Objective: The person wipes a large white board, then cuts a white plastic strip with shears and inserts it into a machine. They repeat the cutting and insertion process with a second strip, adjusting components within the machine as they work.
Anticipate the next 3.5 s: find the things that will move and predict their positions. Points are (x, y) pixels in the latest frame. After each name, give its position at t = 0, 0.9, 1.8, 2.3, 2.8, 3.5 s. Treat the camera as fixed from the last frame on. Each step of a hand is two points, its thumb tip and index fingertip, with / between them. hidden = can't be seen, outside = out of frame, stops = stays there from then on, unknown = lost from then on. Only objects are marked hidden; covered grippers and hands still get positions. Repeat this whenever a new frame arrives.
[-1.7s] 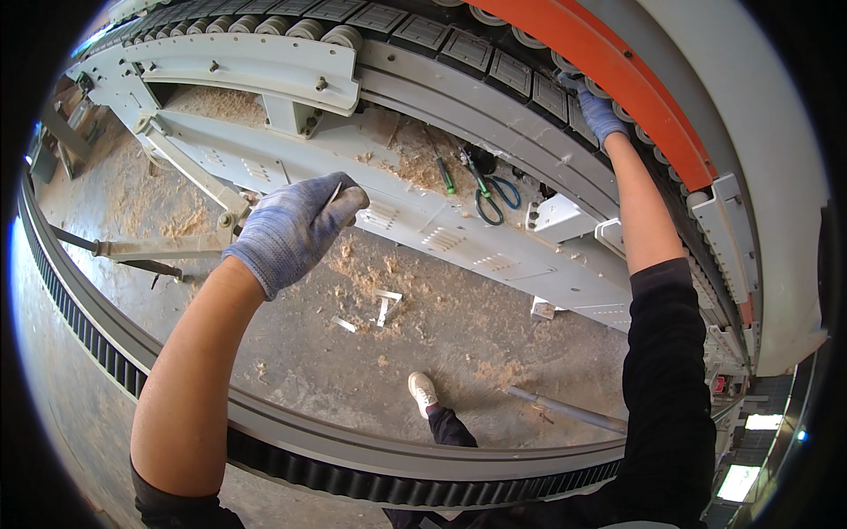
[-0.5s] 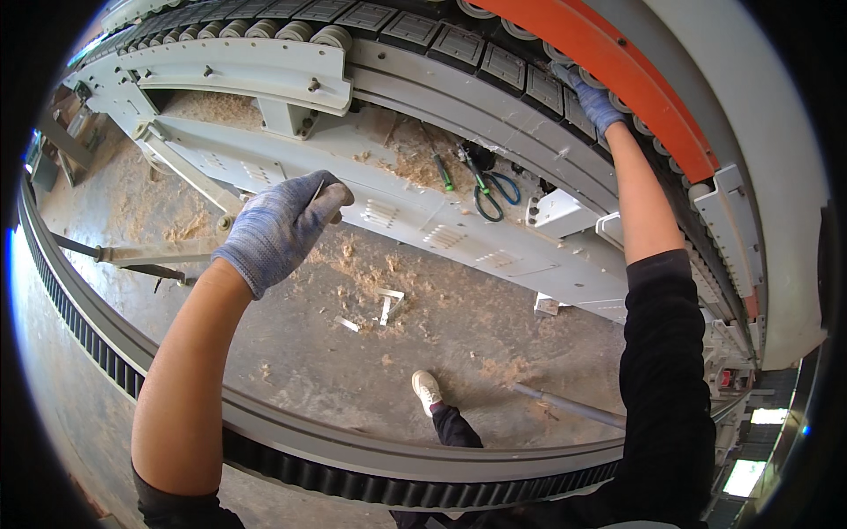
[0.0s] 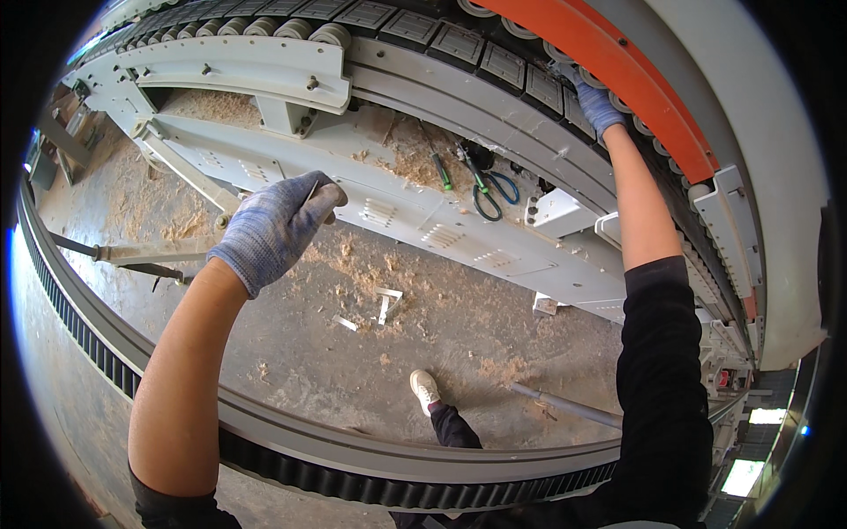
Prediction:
long curved white plastic strip: hidden hidden hidden (584, 89) (406, 201) (334, 284)
left hand: (333, 185)/(328, 205) (342, 193)/(337, 204) (338, 188)/(332, 203) (335, 181)/(331, 199) (310, 151)/(343, 161) (272, 94)/(317, 91)
right hand: (572, 68)/(583, 49) (572, 71)/(585, 52) (572, 69)/(584, 51) (608, 87)/(605, 71) (436, 187)/(424, 188) (371, 291)/(372, 282)

